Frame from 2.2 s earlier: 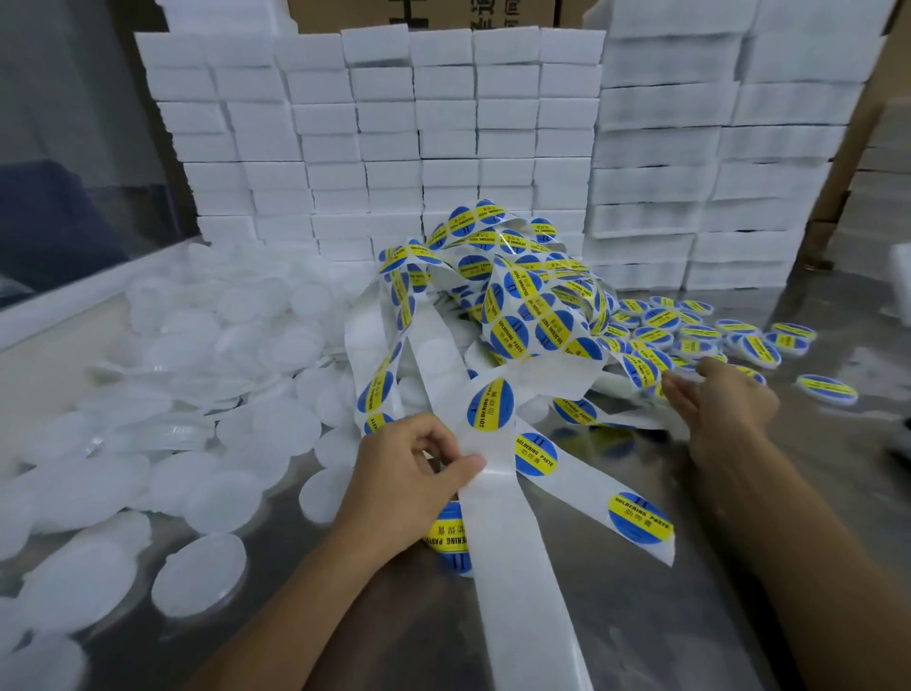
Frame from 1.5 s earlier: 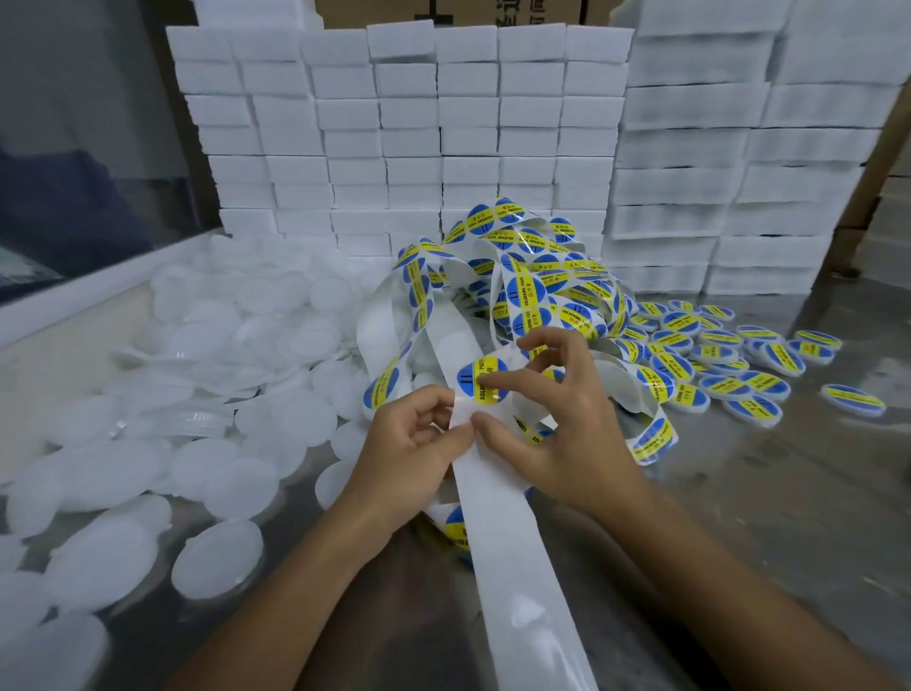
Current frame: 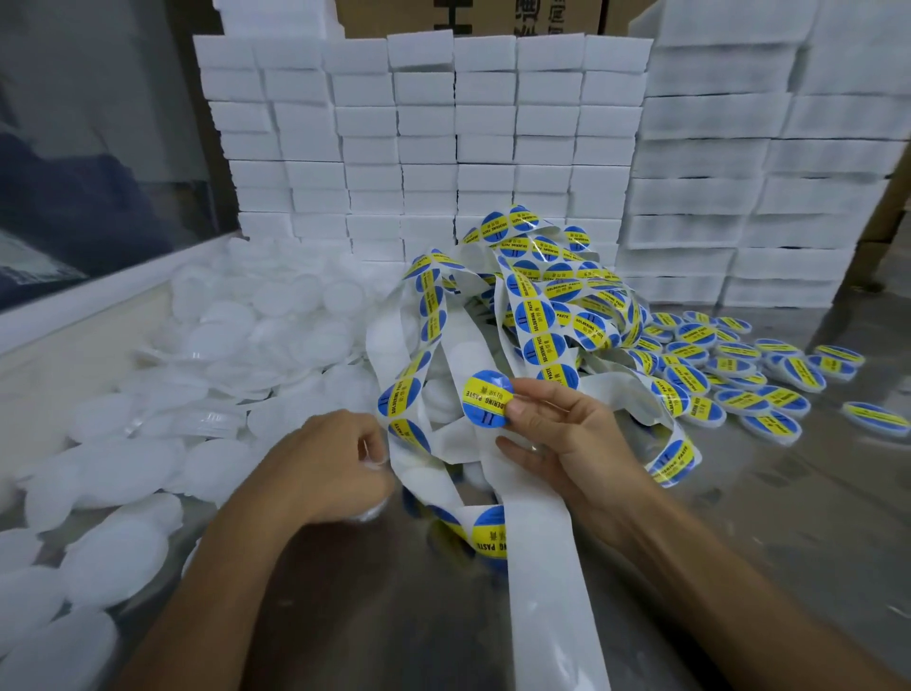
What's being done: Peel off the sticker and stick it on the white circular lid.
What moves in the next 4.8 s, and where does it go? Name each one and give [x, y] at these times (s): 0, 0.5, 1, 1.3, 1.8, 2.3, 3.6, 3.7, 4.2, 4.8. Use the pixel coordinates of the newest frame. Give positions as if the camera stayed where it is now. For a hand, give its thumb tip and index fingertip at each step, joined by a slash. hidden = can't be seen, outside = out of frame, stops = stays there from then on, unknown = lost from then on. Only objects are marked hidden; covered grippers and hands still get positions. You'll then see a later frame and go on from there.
round blue and yellow sticker: [488, 399] [495, 384] [488, 372] [501, 378] [499, 373] [481, 392] [487, 401] [489, 401] [499, 401] [510, 413]
white circular lid: [367, 502] [363, 411] [446, 424] [452, 405] [465, 403] [473, 398] [484, 402] [486, 402] [497, 402] [508, 415]
left hand: [383, 472]/[381, 466] [396, 410]/[383, 393] [429, 369]/[457, 399] [426, 397]/[442, 385] [449, 417]/[454, 388] [454, 404]/[445, 390] [473, 411]/[463, 397] [480, 417]/[471, 393] [498, 426]/[490, 375] [515, 442]/[512, 381]
right hand: [508, 411]/[501, 389] [511, 393]/[512, 389] [482, 418]/[498, 381] [510, 385]/[511, 386] [518, 388]/[511, 375] [503, 396]/[506, 386] [498, 397]/[504, 387] [502, 394]/[508, 382] [519, 380]/[507, 384] [520, 377]/[516, 412]

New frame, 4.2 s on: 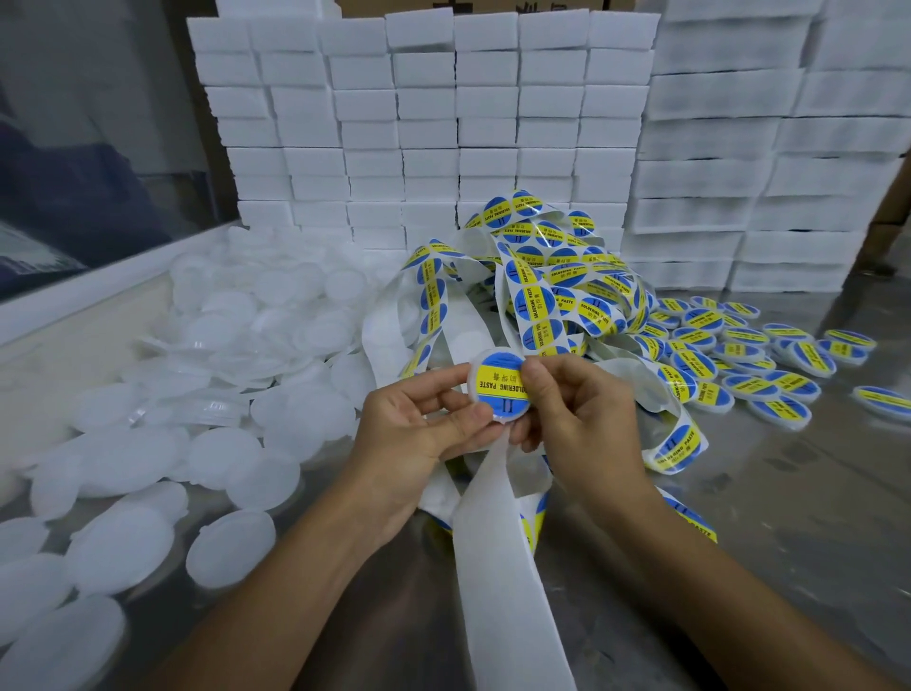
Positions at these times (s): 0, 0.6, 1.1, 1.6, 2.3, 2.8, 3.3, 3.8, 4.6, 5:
backing strip of blue and yellow stickers: [521, 325] [521, 325] [521, 325] [521, 325] [523, 349] [522, 348] [517, 338] [516, 335] [497, 334] [499, 333]
round blue and yellow sticker: [503, 386] [514, 399] [499, 386] [477, 403] [621, 312] hidden hidden hidden hidden hidden
white circular lid: [501, 386] [511, 399] [498, 386] [477, 403] [621, 312] hidden hidden hidden hidden hidden
round blue and yellow sticker: hidden hidden hidden hidden hidden hidden [511, 417] [529, 377] [494, 378] [511, 362]
left hand: [502, 411]/[493, 360] [519, 427]/[516, 366] [490, 402]/[488, 356] [460, 362]/[478, 377] [482, 446]/[495, 417] [466, 417]/[479, 396] [519, 401]/[524, 399] [509, 422]/[512, 401] [480, 391]/[483, 393] [485, 404]/[487, 401]
right hand: [523, 366]/[510, 370] [524, 362]/[520, 398] [509, 377]/[504, 359] [484, 399]/[488, 355] [637, 320]/[652, 307] [714, 348]/[721, 343] [506, 382]/[502, 392] [506, 429]/[509, 328] [502, 395]/[507, 371] [529, 369]/[529, 367]

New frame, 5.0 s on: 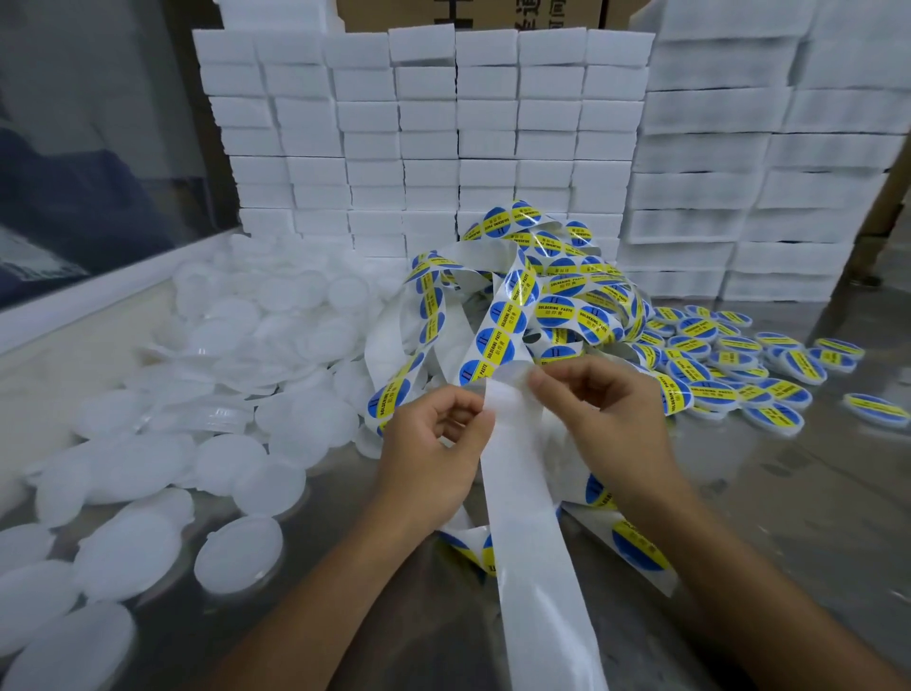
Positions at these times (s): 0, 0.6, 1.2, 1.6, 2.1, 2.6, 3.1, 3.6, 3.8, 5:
backing strip of blue and yellow stickers: [505, 342] [510, 337] [524, 335] stops
round blue and yellow sticker: [515, 370] [502, 377] [504, 389] [501, 387] [501, 391] [515, 372] [518, 365] [513, 365] [502, 374] [498, 382]
white circular lid: hidden hidden hidden hidden hidden [327, 444] [454, 324] [478, 370] [488, 378] [493, 382]
white circular lid: [238, 554] [238, 554] [239, 549] [240, 546] [285, 478] hidden hidden hidden hidden hidden
left hand: [489, 411]/[492, 409] [508, 437]/[490, 444] [350, 369]/[330, 375] [281, 551]/[279, 436] [345, 481]/[315, 415] [344, 392]/[342, 383] [433, 332]/[435, 310] [464, 380]/[454, 368] [473, 386]/[462, 372] [481, 390]/[471, 376]
right hand: [532, 377]/[533, 375] [533, 385]/[522, 375] [520, 401]/[519, 378] [517, 400]/[512, 376] [514, 403]/[515, 383] [527, 384]/[531, 382] [543, 377]/[540, 371] [540, 381]/[530, 367] [531, 388]/[521, 374] [524, 393]/[514, 380]

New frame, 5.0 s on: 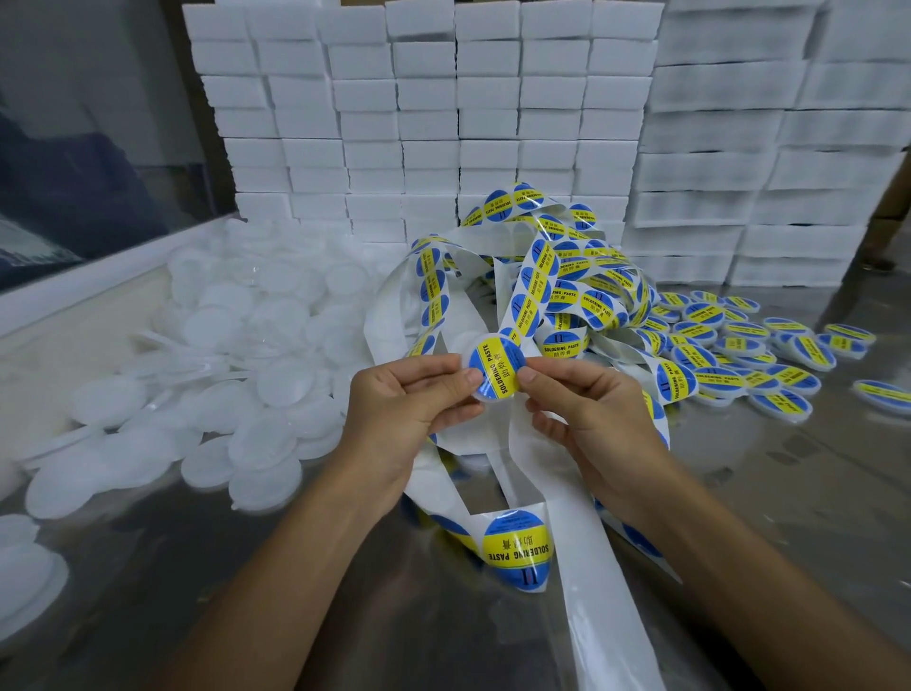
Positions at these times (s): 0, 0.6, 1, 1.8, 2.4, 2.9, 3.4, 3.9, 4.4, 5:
backing strip of blue and yellow stickers: [521, 313] [521, 313] [521, 313] [521, 313] [521, 313] [521, 313] [521, 331] [512, 332] [514, 330] [501, 330]
round blue and yellow sticker: [497, 368] [505, 364] [511, 382] [514, 389] [495, 405] [501, 393] [529, 373] [659, 336] hidden hidden
white circular lid: [491, 368] [502, 364] [510, 382] [513, 389] [495, 405] [501, 393] [529, 373] [659, 336] hidden hidden
round blue and yellow sticker: hidden [529, 504] [529, 504] [529, 504] [529, 504] [529, 504] [516, 507] [496, 447] [494, 399] [480, 367]
left hand: [479, 376]/[470, 361] [496, 384]/[487, 366] [507, 399]/[510, 360] [510, 395]/[518, 365] [487, 366]/[495, 393] [469, 363]/[485, 372] [516, 468]/[494, 408] [484, 414]/[486, 377] [491, 405]/[480, 373] [487, 398]/[486, 382]
right hand: [523, 379]/[513, 365] [522, 366]/[538, 350] [520, 376]/[516, 356] [514, 379]/[516, 383] [486, 396]/[496, 380] [506, 390]/[500, 352] [531, 377]/[533, 343] [674, 330]/[674, 325] [718, 373]/[740, 346] [633, 332]/[625, 326]

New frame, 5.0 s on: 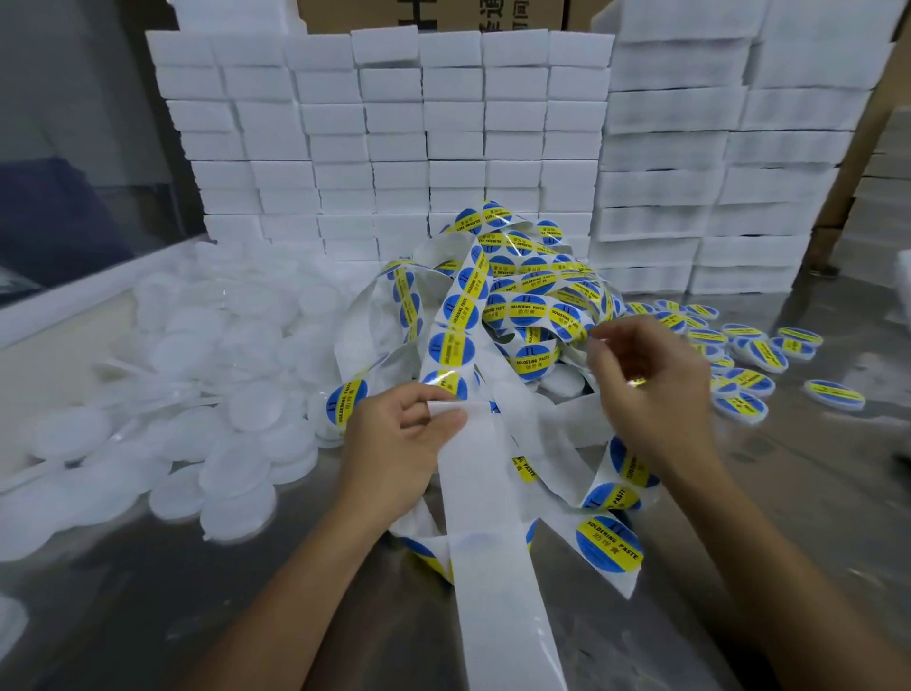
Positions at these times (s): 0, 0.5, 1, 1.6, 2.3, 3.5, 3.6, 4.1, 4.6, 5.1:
backing strip of blue and yellow stickers: [470, 348] [469, 351] [472, 345] [495, 340] stops
round blue and yellow sticker: [446, 386] [457, 397] [522, 361] [450, 385] [465, 402] [490, 387] [491, 386] [519, 358] [517, 359] [506, 361]
white circular lid: hidden hidden hidden hidden hidden hidden hidden [454, 388] [473, 377] [464, 391]
left hand: [460, 414]/[458, 398] [477, 420]/[477, 402] [457, 416]/[440, 421] [432, 392]/[439, 395] [448, 400]/[452, 409] [286, 393]/[277, 386] [292, 386]/[283, 379] [450, 401]/[450, 392] [454, 408]/[457, 393] [446, 396]/[433, 376]
right hand: [596, 344]/[588, 339] [486, 413]/[481, 412] [542, 356]/[537, 350] [479, 401]/[469, 388] [485, 403]/[476, 409] [498, 396]/[502, 403] [499, 394]/[502, 404] [500, 387]/[517, 370] [496, 391]/[515, 368] [483, 403]/[509, 374]

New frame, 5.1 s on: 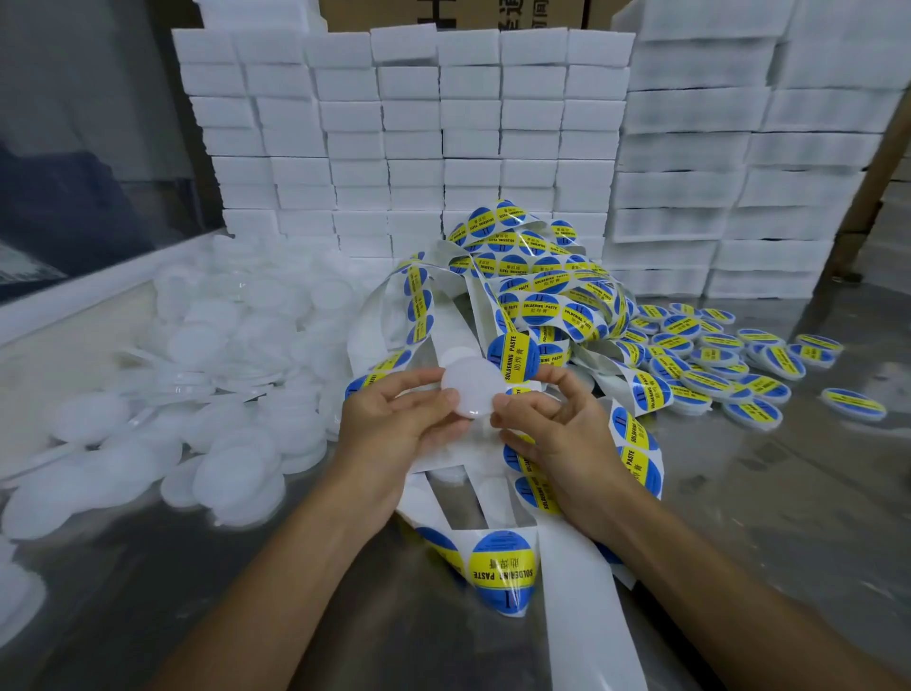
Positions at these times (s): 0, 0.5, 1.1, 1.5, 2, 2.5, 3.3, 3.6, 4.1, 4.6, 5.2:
backing strip of blue and yellow stickers: [503, 328] [503, 328] [503, 328] [503, 328] [503, 328] [503, 328] [503, 328] [503, 328] [503, 328] [494, 343] [495, 347]
round blue and yellow sticker: [514, 358] [499, 371] [477, 389] [475, 390] [484, 394] [487, 389] [502, 422] [507, 428] [489, 415] [524, 362] hidden
white circular lid: [473, 388] [461, 380] [470, 390] [469, 390] [479, 394] [484, 389] [499, 422] [504, 428] [489, 415] [524, 362] hidden
left hand: [454, 392]/[442, 372] [443, 394]/[433, 382] [456, 399]/[444, 384] [460, 399]/[448, 384] [467, 404]/[457, 387] [483, 408]/[465, 396] [504, 435]/[490, 432] [499, 446]/[485, 443] [472, 403]/[472, 398] [540, 509]/[516, 465] [527, 491]/[495, 436]
right hand: [491, 400]/[518, 373] [509, 387]/[503, 390] [494, 397]/[487, 401] [492, 396]/[484, 402] [489, 398]/[489, 410] [483, 408]/[511, 366] [510, 391]/[498, 416] [507, 384]/[505, 421] [496, 396]/[476, 410] [531, 364]/[519, 370] [664, 356]/[701, 336]

